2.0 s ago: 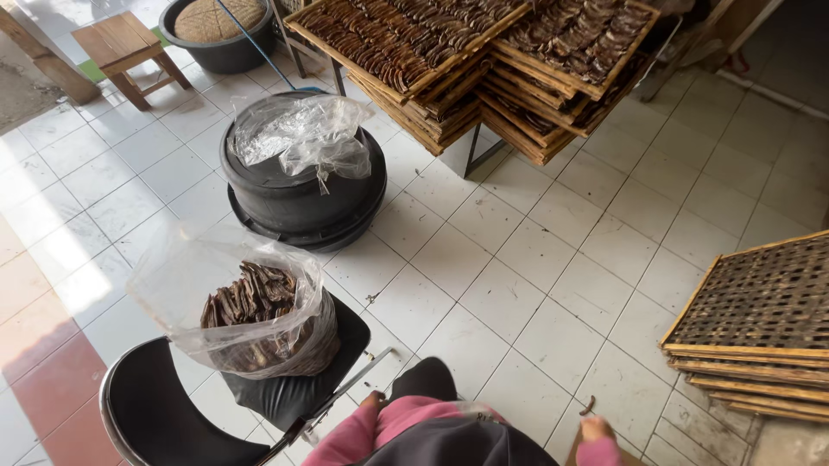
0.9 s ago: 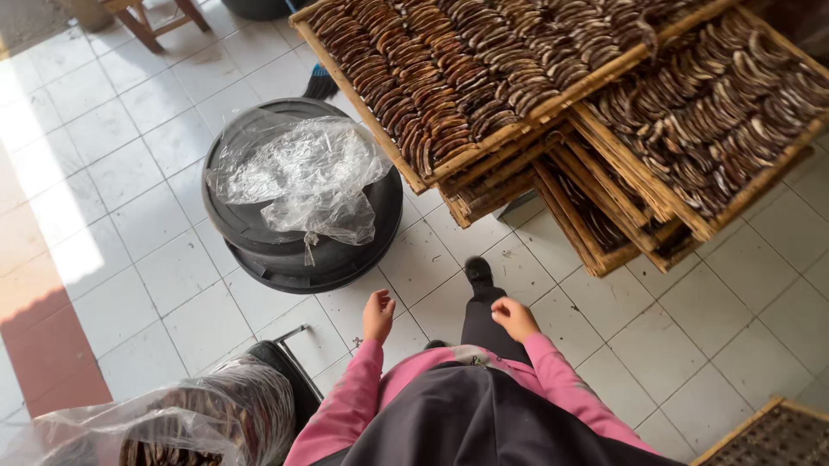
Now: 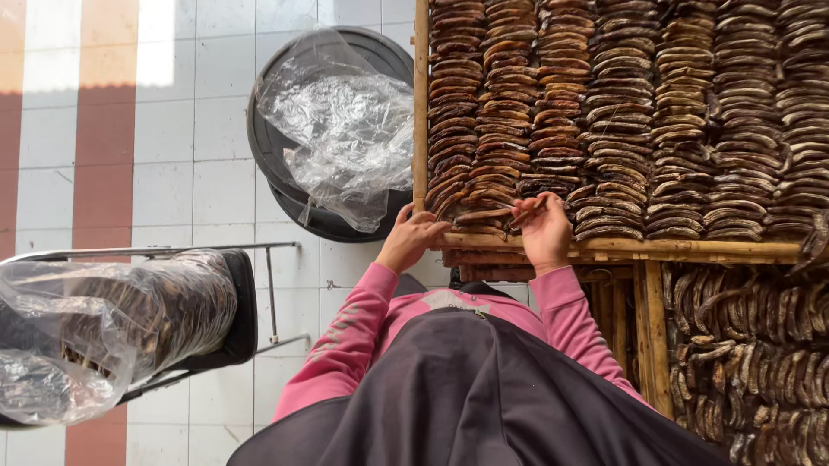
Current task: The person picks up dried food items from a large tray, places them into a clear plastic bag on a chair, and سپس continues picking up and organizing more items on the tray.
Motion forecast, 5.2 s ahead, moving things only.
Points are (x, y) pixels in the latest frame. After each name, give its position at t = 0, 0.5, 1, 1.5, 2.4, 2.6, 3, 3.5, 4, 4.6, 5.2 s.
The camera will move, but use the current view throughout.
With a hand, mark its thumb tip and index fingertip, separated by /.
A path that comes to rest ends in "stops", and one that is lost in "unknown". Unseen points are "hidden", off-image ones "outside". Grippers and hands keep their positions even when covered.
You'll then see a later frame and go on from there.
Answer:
bunch of dried banana slices: (499, 215) (403, 205) (426, 199) (442, 199) (420, 181) (424, 177) (388, 165) (424, 177) (415, 160) (412, 181) (425, 165)
left hand: (433, 233)/(447, 221) (373, 184)/(381, 175) (431, 207)/(445, 192) (448, 197)/(455, 183) (427, 197)/(445, 174) (432, 191)/(452, 180) (365, 141)/(373, 124) (429, 189)/(427, 157) (422, 158)/(417, 136) (413, 145)/(412, 126) (443, 165)/(461, 152)
right hand: (552, 197)/(539, 199) (462, 219)/(465, 209) (467, 216)/(474, 206) (456, 225)/(455, 224) (463, 223)/(466, 209) (462, 224)/(461, 210) (461, 219)/(455, 211) (475, 198)/(484, 190) (468, 205)/(461, 199) (533, 175)/(541, 174) (481, 180)/(487, 176)

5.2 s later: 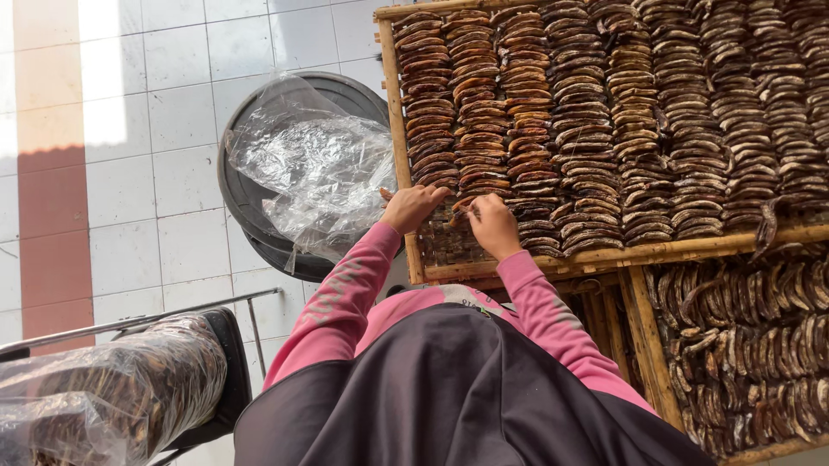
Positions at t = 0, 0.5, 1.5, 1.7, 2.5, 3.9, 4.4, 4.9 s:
bunch of dried banana slices: (412, 203) (433, 185) (557, 236) (539, 234) (390, 208) (399, 200) (344, 326) (237, 395)
left hand: (430, 202)/(445, 187) (427, 183)/(428, 156) (458, 217)/(469, 189) (459, 221)/(463, 191) (363, 185)/(361, 166) (408, 199)/(390, 175) (295, 323)/(304, 301) (225, 389)/(210, 359)
right hand: (469, 212)/(474, 208) (470, 231)/(471, 213) (581, 210)/(571, 209) (559, 208)/(557, 208) (493, 199)/(488, 198) (466, 195)/(453, 186) (420, 216)/(412, 193) (201, 387)/(178, 363)

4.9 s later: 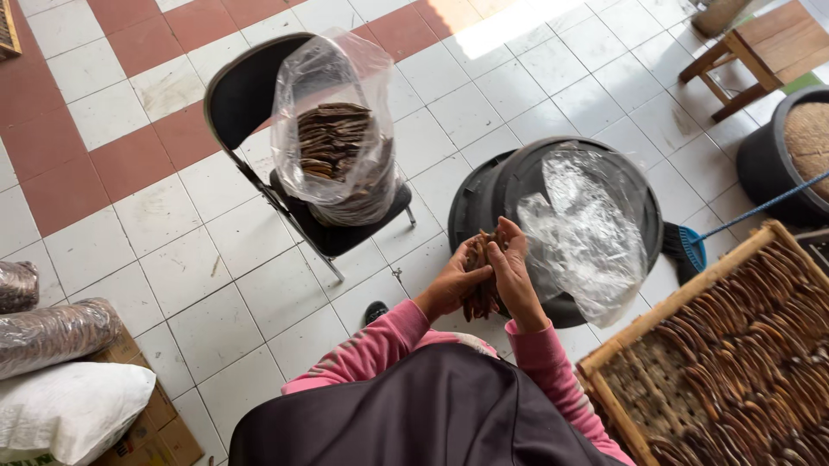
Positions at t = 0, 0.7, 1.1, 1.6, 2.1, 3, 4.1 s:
bunch of dried banana slices: (482, 274) (298, 141) (327, 144) (331, 149) (328, 149) (324, 142) (328, 139)
left hand: (488, 264)/(486, 236) (298, 139)/(284, 122) (317, 122)/(307, 132) (328, 130)/(316, 143) (327, 129)/(316, 141) (327, 126)/(313, 129) (335, 117)/(322, 128)
right hand: (492, 246)/(500, 220) (301, 115)/(295, 118) (335, 102)/(325, 104) (369, 142)/(366, 141) (362, 139)/(361, 129) (330, 115)/(323, 117) (345, 122)/(341, 123)

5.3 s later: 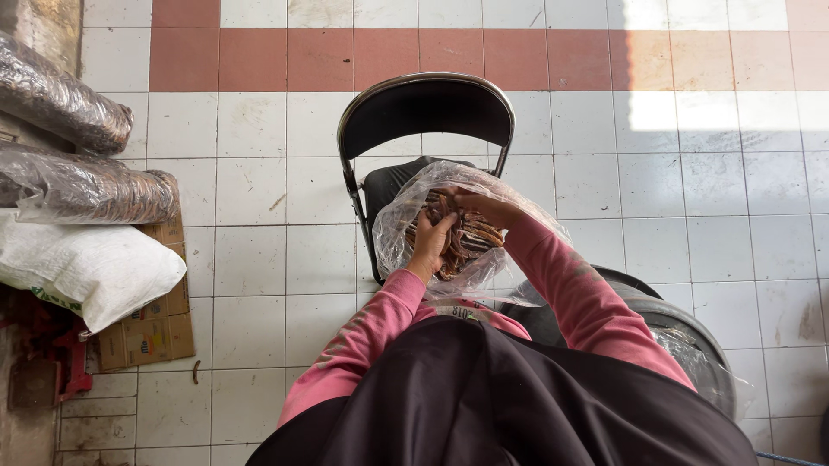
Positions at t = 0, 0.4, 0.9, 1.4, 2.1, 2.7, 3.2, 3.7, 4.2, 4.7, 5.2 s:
bunch of dried banana slices: (444, 230) (438, 229) (443, 231) (440, 229) (437, 217) (432, 223) (429, 214) (433, 215) (431, 215) (436, 217) (426, 218)
left hand: (451, 214)/(443, 207) (447, 214)/(438, 212) (433, 208)/(435, 204) (436, 207)/(435, 206) (440, 215)/(432, 202) (448, 216)/(433, 206) (442, 207)/(427, 198) (446, 208)/(436, 201) (447, 211)/(437, 201) (445, 210)/(431, 202) (438, 210)/(430, 204)
right hand: (459, 196)/(449, 197) (474, 188)/(470, 186) (449, 214)/(445, 206) (472, 201)/(472, 189) (447, 213)/(445, 203) (481, 187)/(471, 179) (456, 205)/(449, 196) (480, 182)/(479, 172) (477, 191)/(471, 183) (485, 180)/(483, 172) (470, 192)/(471, 184)

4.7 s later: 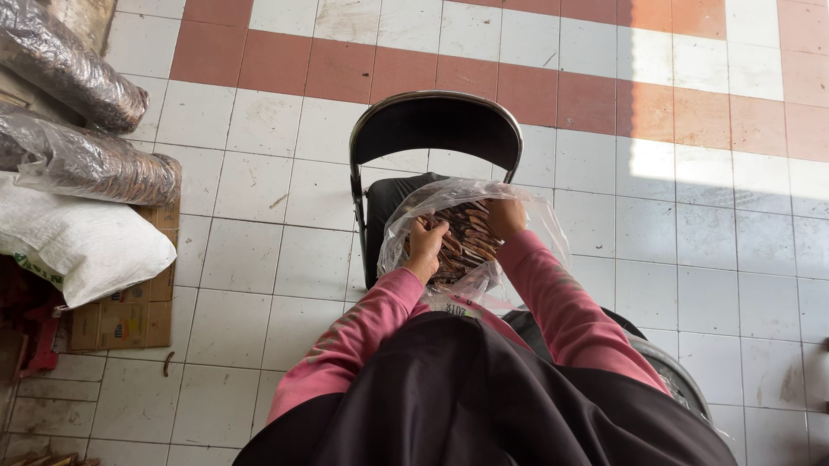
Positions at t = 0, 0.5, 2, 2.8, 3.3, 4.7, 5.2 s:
bunch of dried banana slices: (437, 229) (427, 229) (417, 265) hidden hidden hidden hidden
left hand: (446, 224)/(433, 214) (439, 222)/(432, 216) (401, 306)/(402, 305) stops
right hand: (488, 200)/(486, 192) (472, 209)/(474, 202) (426, 272)/(417, 263) (418, 292)/(406, 277) (415, 293)/(410, 276) (428, 262)/(425, 258) (398, 262)/(407, 253)

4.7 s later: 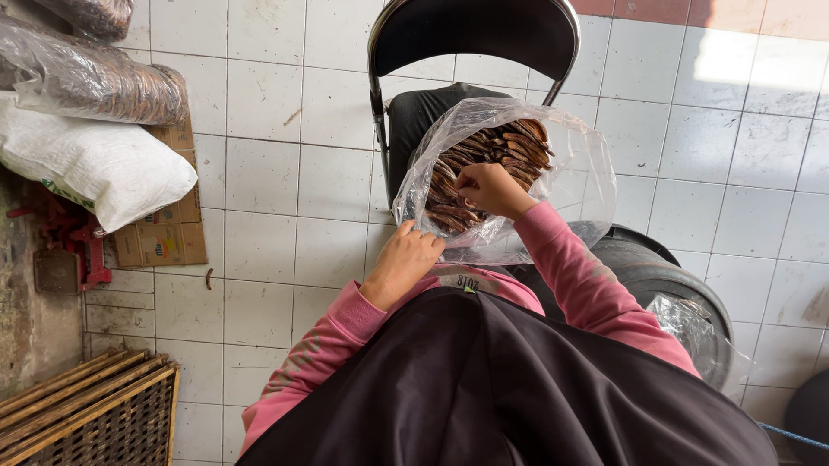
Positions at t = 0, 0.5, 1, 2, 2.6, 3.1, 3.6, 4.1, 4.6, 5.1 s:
clear plastic bag of dried bananas: (496, 179) (495, 176) (496, 174) (493, 175) (488, 176) (489, 177) (489, 178) (467, 161) (478, 125) (478, 125)
left hand: (430, 249)/(434, 245) (432, 248)/(434, 246) (433, 246)/(436, 244) (436, 244)/(438, 243) (437, 241)/(442, 241) (437, 239)/(442, 238) (435, 239)/(441, 236) (487, 259)/(520, 239) (475, 465)/outside outside
right hand: (464, 194)/(461, 188) (430, 192)/(440, 182) (452, 174)/(450, 172) (455, 195)/(455, 187) (459, 209)/(455, 198) (461, 197)/(456, 187) (462, 198)/(461, 190) (531, 252)/(537, 243) outside outside

